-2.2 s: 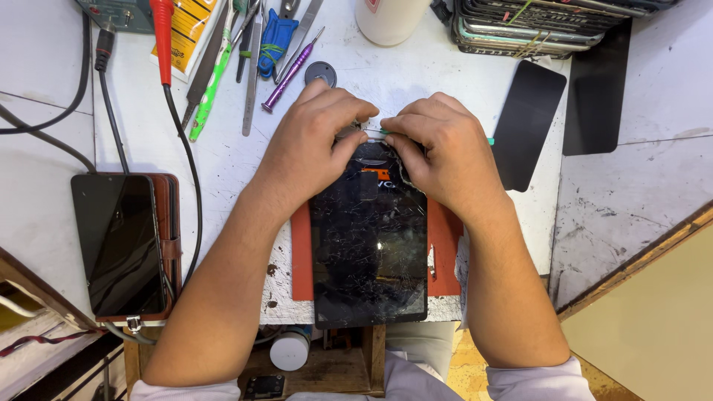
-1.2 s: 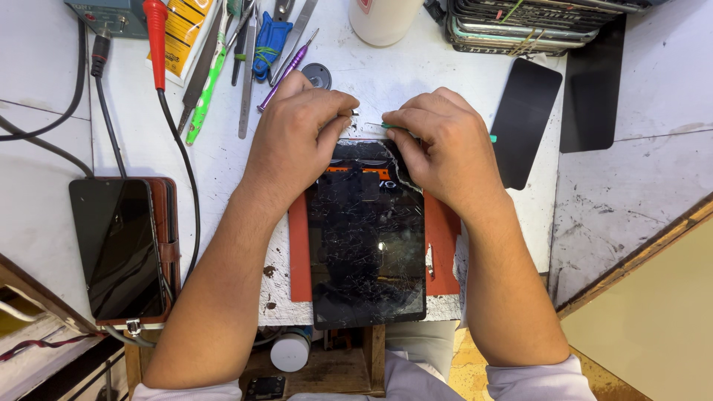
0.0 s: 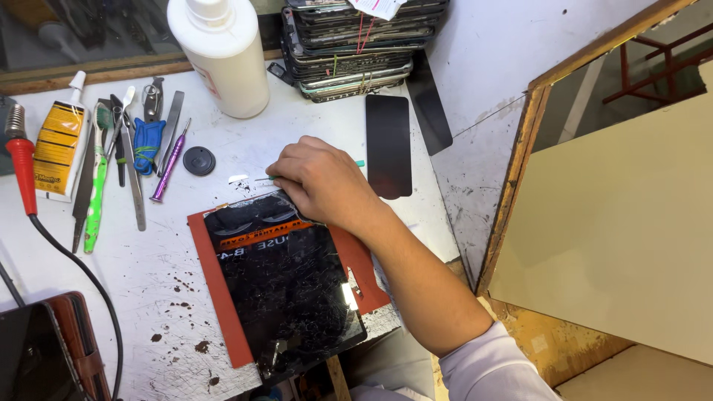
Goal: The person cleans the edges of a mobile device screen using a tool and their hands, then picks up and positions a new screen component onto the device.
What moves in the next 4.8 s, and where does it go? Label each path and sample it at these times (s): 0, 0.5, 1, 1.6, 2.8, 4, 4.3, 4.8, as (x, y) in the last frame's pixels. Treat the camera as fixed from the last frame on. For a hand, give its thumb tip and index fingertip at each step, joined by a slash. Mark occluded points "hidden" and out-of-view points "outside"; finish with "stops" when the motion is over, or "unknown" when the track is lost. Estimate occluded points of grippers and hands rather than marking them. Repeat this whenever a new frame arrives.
teal utility knife: (314, 172) (316, 166) (310, 173) (308, 175) (300, 162) (313, 168) (315, 169) (302, 169)
left hand: (183, 186)/(186, 213) (178, 195)/(183, 220) (188, 182)/(194, 205) (183, 182)/(190, 204) (229, 169)/(214, 194) (232, 170)/(222, 188) (228, 168)/(218, 190) (217, 160)/(204, 194)
right hand: (277, 184)/(273, 175) (280, 179)/(275, 170) (279, 185)/(274, 177) (277, 189)/(270, 175) (271, 177)/(260, 159) (293, 191)/(279, 180) (294, 187)/(282, 175) (277, 196)/(260, 181)

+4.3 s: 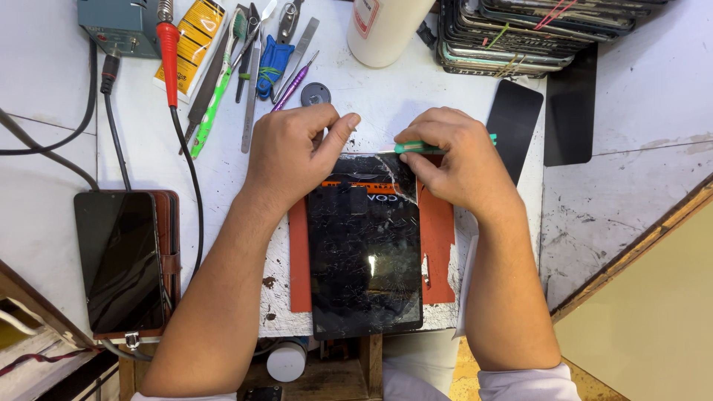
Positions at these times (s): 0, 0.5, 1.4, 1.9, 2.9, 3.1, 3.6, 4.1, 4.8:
cracked black tablet: (364, 245) (364, 245) (364, 245) (364, 245) (364, 245) (364, 245) (381, 240) (374, 154) (360, 83)
teal utility knife: (438, 145) (426, 141) (425, 134) (424, 135) (443, 115) (445, 116) (454, 113) (483, 119) (492, 116)
left hand: (355, 118)/(334, 137) (348, 106)/(320, 137) (360, 125)/(344, 133) (362, 127)/(346, 136) (329, 146)/(320, 147) (325, 145)/(315, 149) (356, 168)/(364, 125) (274, 83)/(232, 40) (209, 65)/(172, 82)
right hand: (408, 157)/(401, 141) (389, 161)/(379, 141) (397, 154)/(385, 144) (391, 152)/(383, 142) (427, 106)/(425, 96) (429, 106)/(425, 96) (446, 98)/(437, 96) (503, 78)/(470, 83) (442, 151)/(445, 104)

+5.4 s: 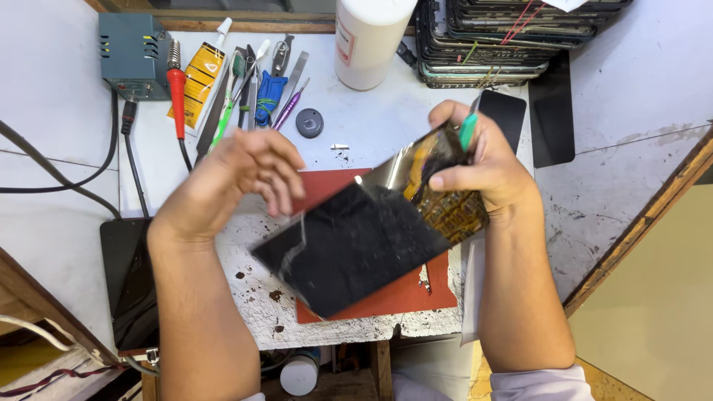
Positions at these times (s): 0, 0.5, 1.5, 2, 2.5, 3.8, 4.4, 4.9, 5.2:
cracked black tablet: (373, 223) (375, 266) (360, 246) (357, 255) stops
teal utility knife: (467, 133) (418, 175) (435, 145) (432, 146) (429, 125) (410, 136) (418, 147) stops
left hand: (243, 131)/(299, 168) (365, 237)/(378, 212) (327, 198)/(316, 163) (320, 195)/(309, 176) (316, 183)/(315, 163) (334, 177)/(331, 176) (371, 180)/(369, 170) stops
right hand: (439, 180)/(439, 120) (399, 224)/(384, 176) (398, 148)/(406, 157) (397, 149)/(407, 162) (428, 112)/(406, 106) (404, 137)/(395, 132) (400, 143)/(401, 134) (399, 144)/(400, 133) (401, 146)/(407, 133)

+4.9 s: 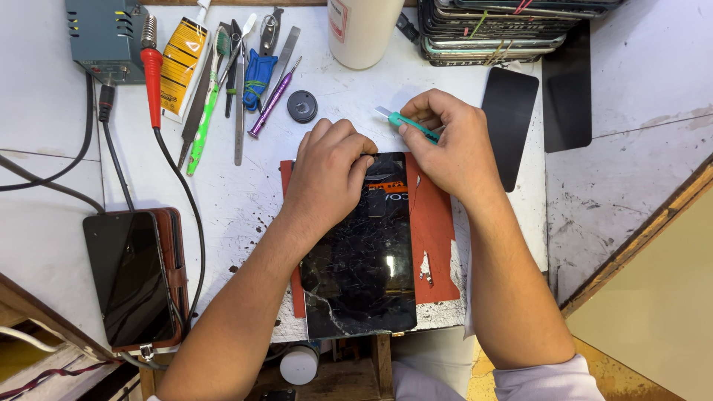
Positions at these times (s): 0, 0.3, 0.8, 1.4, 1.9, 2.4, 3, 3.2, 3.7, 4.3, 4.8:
teal utility knife: (423, 130) (427, 130) (408, 157) (408, 151) (387, 141) (392, 145) (388, 147) (388, 147) (393, 136) (404, 124) (418, 116)
left hand: (370, 161)/(371, 156) (370, 159)/(372, 154) (307, 124)/(308, 118) (329, 163)/(329, 154) (310, 158)/(308, 142) (325, 167)/(318, 149) (330, 169)/(321, 156) (330, 168)/(321, 155) (331, 168)/(322, 155) (327, 162)/(324, 154) (293, 138)/(295, 136)
right hand: (403, 125)/(404, 113) (406, 128)/(412, 113) (402, 136)/(387, 127) (378, 156)/(377, 123) (361, 154)/(361, 130) (360, 162)/(362, 140) (357, 164)/(358, 141) (357, 165)/(358, 143) (359, 152)/(361, 137) (368, 143)/(367, 130) (380, 131)/(383, 119)

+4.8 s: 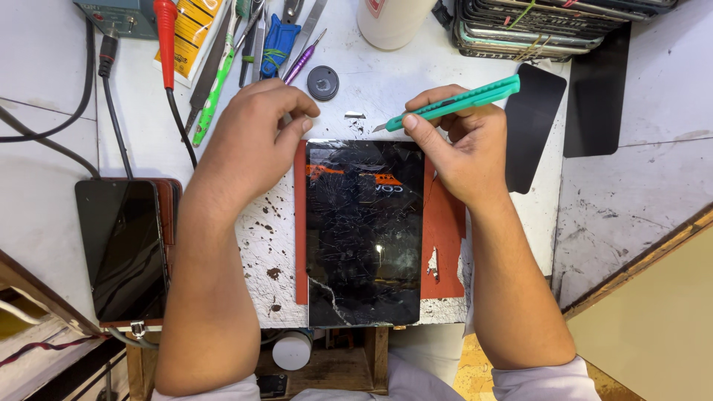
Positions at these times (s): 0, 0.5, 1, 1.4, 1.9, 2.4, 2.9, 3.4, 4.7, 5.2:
cracked black tablet: (364, 234) (364, 234) (364, 234) (364, 234) (364, 234) (364, 234) (364, 234) (364, 234) (369, 258) (374, 227)
teal utility knife: (449, 106) (458, 98) (485, 86) (475, 87) (455, 86) (445, 89) (448, 91) (449, 92) (406, 143) (453, 104)
left hand: (311, 119)/(313, 117) (316, 154)/(308, 141) (359, 152)/(353, 134) (348, 131)/(349, 131) (369, 155)/(363, 139) (376, 163)/(372, 138) (376, 164)/(371, 140) (376, 162)/(371, 140) (354, 132)/(331, 152) (341, 164)/(343, 137)
right hand: (406, 120)/(410, 106) (414, 114)/(417, 104) (451, 101)/(448, 95) (441, 102)/(440, 96) (426, 99)/(440, 86) (416, 100)/(429, 88) (417, 98)/(428, 93) (419, 99)/(427, 97) (381, 173)/(385, 167) (405, 142)/(410, 144)

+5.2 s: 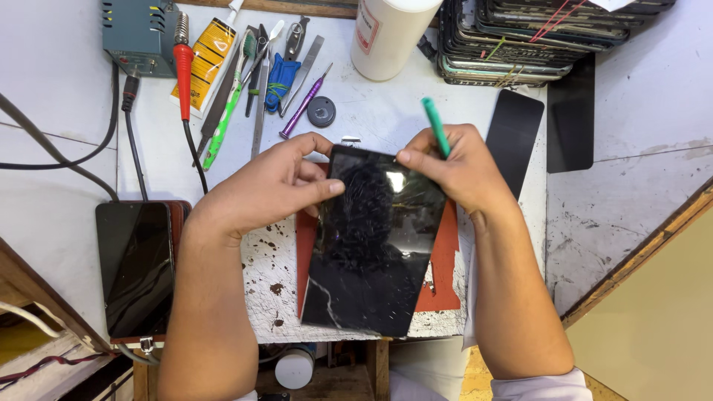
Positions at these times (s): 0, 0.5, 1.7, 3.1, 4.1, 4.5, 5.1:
cracked black tablet: (370, 241) (380, 261) (346, 84) (355, 255) stops
teal utility knife: (437, 129) (446, 149) (525, 123) (534, 116) (490, 116) (451, 116) (420, 139)
left hand: (338, 184)/(339, 161) (363, 190)/(374, 172) (267, 96)/(259, 63) (319, 177)/(298, 155) (344, 145)/(346, 139) (315, 111)/(321, 99) (303, 116)/(292, 138)
right hand: (396, 164)/(400, 166) (430, 178)/(417, 172) (520, 103)/(492, 123) (536, 90)/(485, 104) (500, 87)/(474, 116) (465, 106)/(440, 97) (414, 138)/(400, 119)

